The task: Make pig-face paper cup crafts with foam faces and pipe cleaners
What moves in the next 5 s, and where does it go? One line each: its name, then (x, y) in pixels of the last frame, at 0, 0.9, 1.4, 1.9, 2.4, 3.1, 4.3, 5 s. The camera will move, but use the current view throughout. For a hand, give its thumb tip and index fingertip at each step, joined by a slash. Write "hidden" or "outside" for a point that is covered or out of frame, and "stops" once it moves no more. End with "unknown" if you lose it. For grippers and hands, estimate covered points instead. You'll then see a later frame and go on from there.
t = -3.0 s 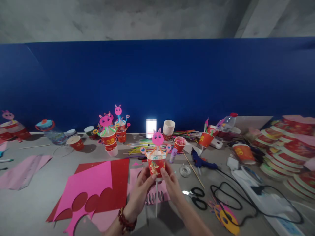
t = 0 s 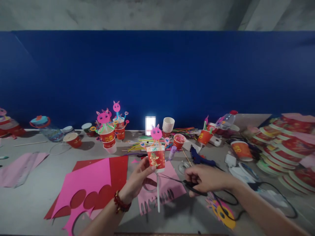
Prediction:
red pig-face paper cup with orange arms: (157, 158) (160, 160) (159, 156) (155, 153) (136, 132) (147, 161) (144, 161) (147, 165)
black-handled scissors: (185, 184) (177, 179) (173, 176) (172, 175) (184, 186) (185, 189) (177, 176) (177, 176)
left hand: (156, 165)/(157, 157) (160, 168)/(161, 161) (157, 161)/(157, 161) (151, 158)/(151, 160) (137, 138)/(133, 133) (143, 166)/(145, 161) (142, 171)/(142, 156) (147, 175)/(145, 160)
right hand: (191, 194)/(194, 186) (180, 188)/(183, 181) (174, 183)/(179, 178) (171, 182)/(177, 178) (191, 189)/(190, 187) (192, 193)/(194, 194) (143, 167)/(146, 155) (156, 159)/(158, 159)

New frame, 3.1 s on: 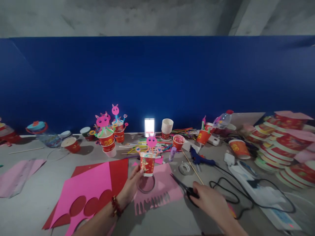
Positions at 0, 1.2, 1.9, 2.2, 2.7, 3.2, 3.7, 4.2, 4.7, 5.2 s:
black-handled scissors: (187, 189) (178, 177) stops
left hand: (143, 168)/(145, 164) (143, 173)/(142, 159) (148, 177)/(145, 162) (147, 179)/(145, 163) (146, 176)/(143, 160) (143, 176)/(140, 160) (143, 176)/(139, 160) (145, 176)/(139, 160) (144, 175)/(139, 159) (147, 173)/(143, 157)
right hand: (193, 193)/(195, 194) (144, 169)/(146, 157) (156, 161)/(158, 160) (156, 165)/(154, 158) (151, 167)/(149, 160) (145, 171)/(145, 160) (144, 172)/(144, 160) (144, 174)/(144, 162) (144, 174)/(145, 161) (146, 169)/(146, 160)

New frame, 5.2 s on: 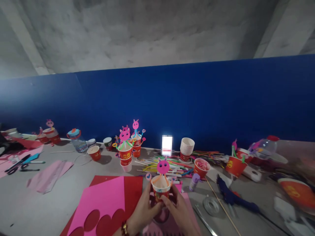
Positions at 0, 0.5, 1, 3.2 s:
red pig-face paper cup with orange arms: (161, 188) (175, 176) (162, 157) (147, 146)
left hand: (165, 200)/(160, 179) (153, 174)/(155, 166) (157, 164)/(156, 158) (152, 169)/(154, 162)
right hand: (163, 195)/(163, 183) (173, 179)/(175, 173) (161, 159)/(164, 153) (149, 147)/(151, 144)

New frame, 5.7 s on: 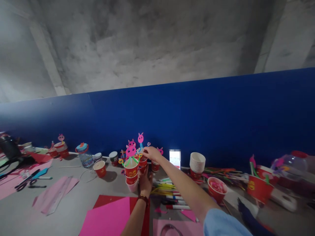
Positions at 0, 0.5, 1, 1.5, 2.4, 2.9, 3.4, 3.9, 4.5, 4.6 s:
red pig-face paper cup with blue arms: (142, 156) (145, 146) (162, 156) (171, 219) outside outside outside outside outside outside
right hand: (142, 154)/(142, 151) (145, 144)/(145, 141) (165, 155)/(167, 160) (186, 226)/(186, 218) outside/(186, 218) outside/(186, 219) outside/(184, 220) outside/(186, 220) outside/(189, 218) outside/(189, 218)

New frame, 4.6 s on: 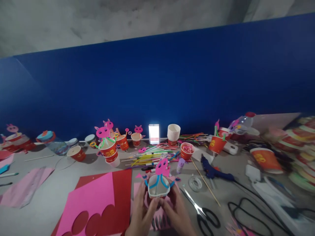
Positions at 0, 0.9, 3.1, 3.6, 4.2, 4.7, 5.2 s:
red pig-face paper cup with blue arms: (159, 190) (153, 207) (150, 200) (156, 198) (151, 200) stops
blue hot glue gun: (214, 172) (214, 172) (235, 161) (214, 178) (173, 213) (171, 211) (171, 212)
left hand: (154, 197)/(146, 178) (148, 199)/(142, 179) (145, 203)/(137, 179) (153, 207)/(147, 181) (155, 208)/(147, 184) stops
right hand: (160, 197)/(161, 179) (196, 192)/(194, 184) (228, 165)/(224, 166) unknown

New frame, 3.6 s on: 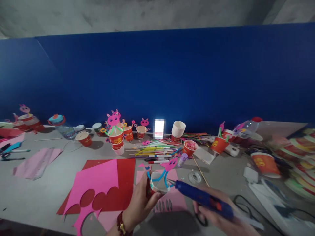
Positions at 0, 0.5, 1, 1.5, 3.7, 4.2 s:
red pig-face paper cup with blue arms: (159, 184) (155, 185) (155, 186) (155, 186) (151, 183) (149, 178)
blue hot glue gun: (218, 171) (181, 193) (178, 192) (178, 192) (209, 168) (212, 169)
left hand: (157, 191)/(152, 169) (158, 193)/(152, 171) (160, 193)/(153, 172) (158, 193)/(153, 172) (148, 183)/(140, 166) (145, 175)/(138, 160)

